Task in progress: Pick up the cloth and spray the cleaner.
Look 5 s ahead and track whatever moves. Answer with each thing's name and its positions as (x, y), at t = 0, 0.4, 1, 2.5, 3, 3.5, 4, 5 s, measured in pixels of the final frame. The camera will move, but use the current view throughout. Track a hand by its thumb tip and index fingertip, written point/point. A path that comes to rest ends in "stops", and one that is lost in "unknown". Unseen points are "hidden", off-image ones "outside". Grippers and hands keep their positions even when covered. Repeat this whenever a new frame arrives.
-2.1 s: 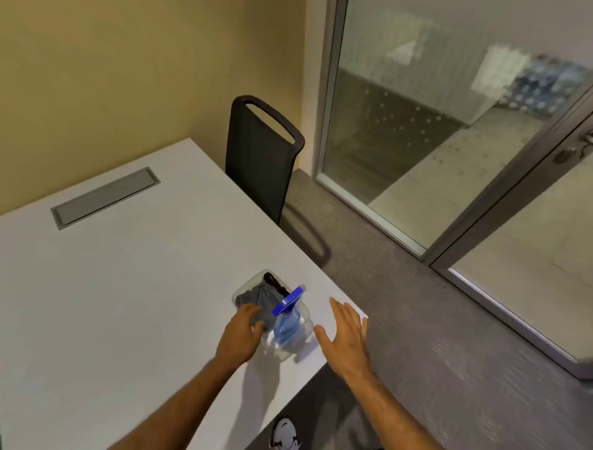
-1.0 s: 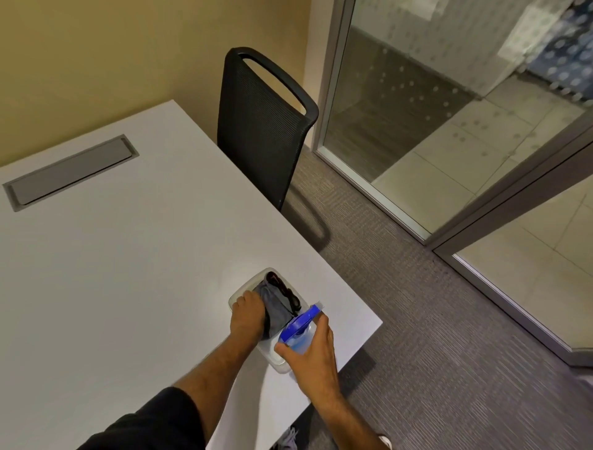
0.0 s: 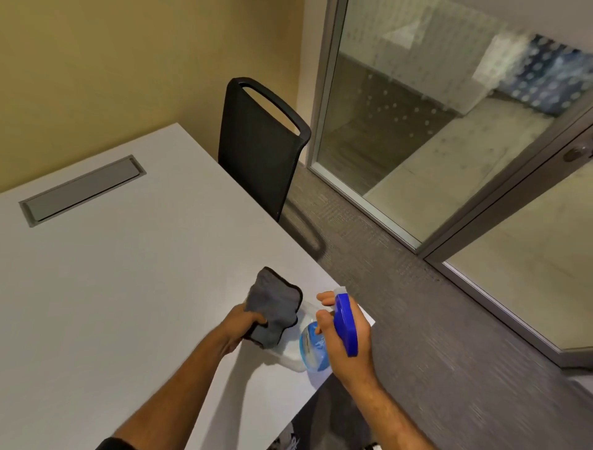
grey and orange cleaning cloth: (272, 307) (273, 311) (337, 330) (365, 312) (369, 307) (370, 302) (368, 299) (364, 290)
blue cleaner spray bottle: (326, 339) (362, 383) (389, 426) outside outside outside outside outside
left hand: (266, 323)/(269, 316) (267, 330)/(272, 310) (316, 335)/(326, 327) (356, 315)/(352, 291) (367, 317)/(357, 288) (362, 306)/(359, 288) (363, 302)/(358, 284) (360, 296)/(352, 274)
right hand: (323, 312)/(324, 302) (357, 342)/(353, 330) (367, 348)/(373, 321) (451, 383)/(445, 390) (424, 385)/(422, 411) (440, 411)/(437, 438) (460, 423)/outside (428, 400)/(429, 433)

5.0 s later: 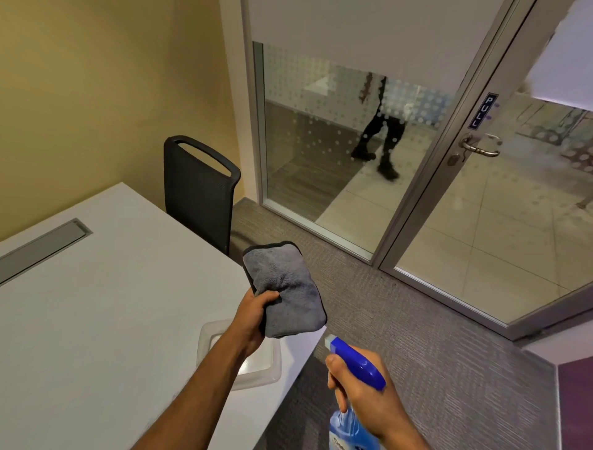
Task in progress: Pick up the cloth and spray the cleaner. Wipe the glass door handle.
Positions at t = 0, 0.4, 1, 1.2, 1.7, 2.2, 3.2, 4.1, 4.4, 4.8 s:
grey and orange cleaning cloth: (284, 289) (275, 288) (254, 295) (228, 298) (188, 308) (170, 318) (380, 271) (488, 206) (480, 181) (496, 162)
blue cleaner spray bottle: (350, 411) (349, 412) (313, 386) (289, 357) (241, 317) (246, 331) (281, 318) hidden hidden hidden
left hand: (281, 293)/(277, 279) (270, 295)/(267, 279) (248, 303)/(247, 287) (223, 307)/(222, 290) (184, 317)/(184, 301) (165, 327)/(166, 311) (378, 278)/(378, 259) (482, 194)/(474, 193) (471, 168)/(463, 169) (473, 148)/(476, 141)
right hand: (328, 355)/(333, 382) (326, 353)/(332, 381) (304, 330)/(305, 340) (281, 323)/(291, 320) (239, 300)/(254, 290) (228, 328)/(245, 310) (380, 266)/(376, 266) (501, 197)/(489, 198) (495, 171)/(474, 178) (504, 156)/(501, 158)

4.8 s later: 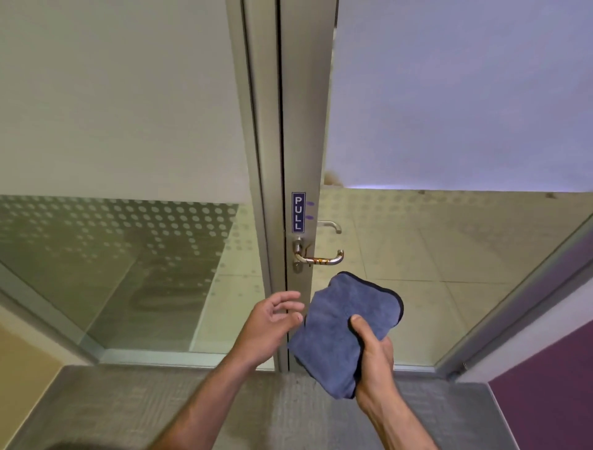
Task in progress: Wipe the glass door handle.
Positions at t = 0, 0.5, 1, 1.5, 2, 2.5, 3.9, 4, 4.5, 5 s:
grey and orange cleaning cloth: (342, 330) (344, 260) (340, 222) (308, 231) (315, 224) (343, 245) (319, 259) (309, 260) (319, 256) (313, 261)
left hand: (300, 318)/(301, 297) (288, 224)/(307, 205) (290, 187)/(320, 170) (290, 187)/(322, 166) (288, 188)/(322, 164) (286, 191)/(320, 166) stops
right hand: (349, 319)/(347, 315) (338, 256)/(347, 258) (311, 222)/(331, 224) (297, 242)/(305, 223) (302, 240)/(313, 219) (344, 258)/(345, 244) (303, 284)/(321, 253) (290, 286)/(306, 252) (300, 257)/(299, 249) (295, 275)/(292, 253)

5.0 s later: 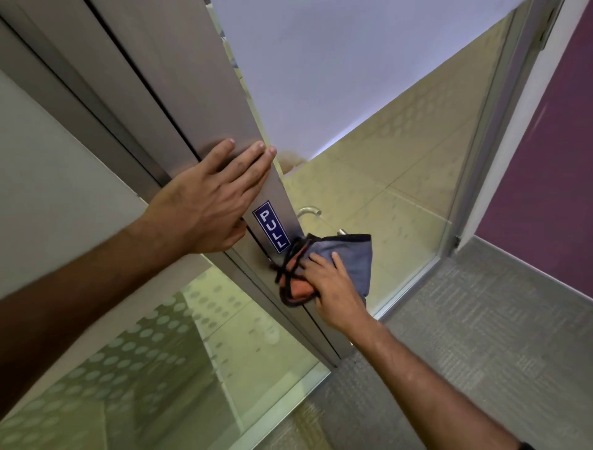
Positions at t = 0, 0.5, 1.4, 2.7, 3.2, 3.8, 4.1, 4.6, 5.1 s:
grey and orange cleaning cloth: (326, 266) (336, 286) (327, 293) (300, 310) (308, 260) (300, 247) (310, 260) (349, 246) (283, 220)
right hand: (320, 297)/(297, 275) (334, 302)/(326, 277) (331, 323)/(321, 305) (301, 297)/(293, 295) (293, 280)/(290, 269) (304, 281)/(292, 254) (311, 290)/(296, 261) (339, 228)/(336, 226) (281, 222)/(280, 217)

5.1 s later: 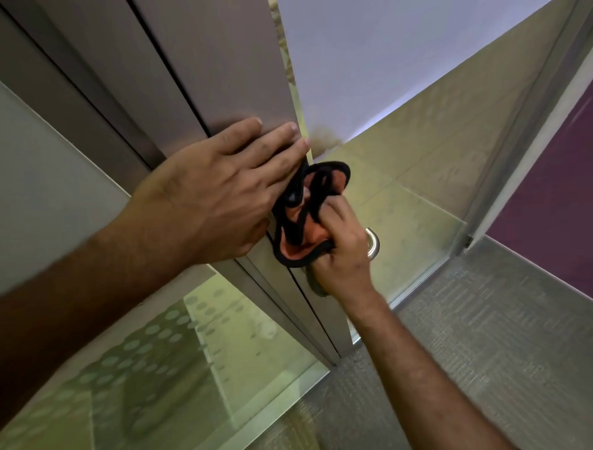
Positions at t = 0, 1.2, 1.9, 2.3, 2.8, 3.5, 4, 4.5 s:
grey and orange cleaning cloth: (308, 218) (308, 242) (374, 233) (387, 253) (347, 283) (383, 285) (357, 268) (306, 309)
left hand: (277, 206)/(304, 138) (279, 208)/(298, 138) (277, 213)/(301, 140) (277, 211)/(300, 135) (276, 215)/(301, 140) (274, 218)/(295, 143) (274, 219)/(296, 146) (275, 213)/(298, 137)
right hand: (305, 220)/(305, 213) (324, 240)/(321, 221) (387, 235)/(366, 219) (372, 232)/(360, 234) (358, 281)/(363, 263) (371, 295)/(381, 275) (366, 256)/(386, 259) (309, 306)/(316, 294)

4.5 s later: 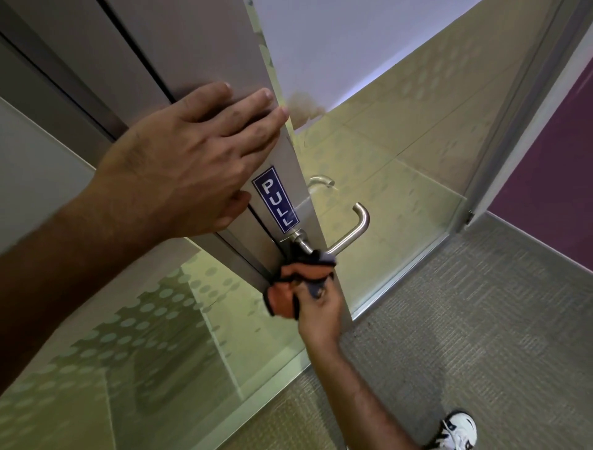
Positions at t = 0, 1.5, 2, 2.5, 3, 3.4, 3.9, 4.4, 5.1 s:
grey and orange cleaning cloth: (296, 285) (327, 229) (390, 226) (317, 265) (297, 286) (308, 277) (368, 255) (383, 228) (313, 278)
left hand: (253, 187)/(275, 106) (257, 186)/(276, 112) (260, 186)/(281, 110) (248, 176)/(268, 107) (246, 177)/(269, 109) (246, 180)/(268, 109) (250, 178)/(273, 104) stops
right hand: (300, 282)/(306, 270) (310, 257)/(307, 242) (405, 225)/(403, 215) (302, 263)/(300, 251) (302, 281)/(288, 279) (321, 269)/(313, 250) (372, 227)/(364, 224) (362, 212)/(361, 215) (331, 254)/(320, 264)

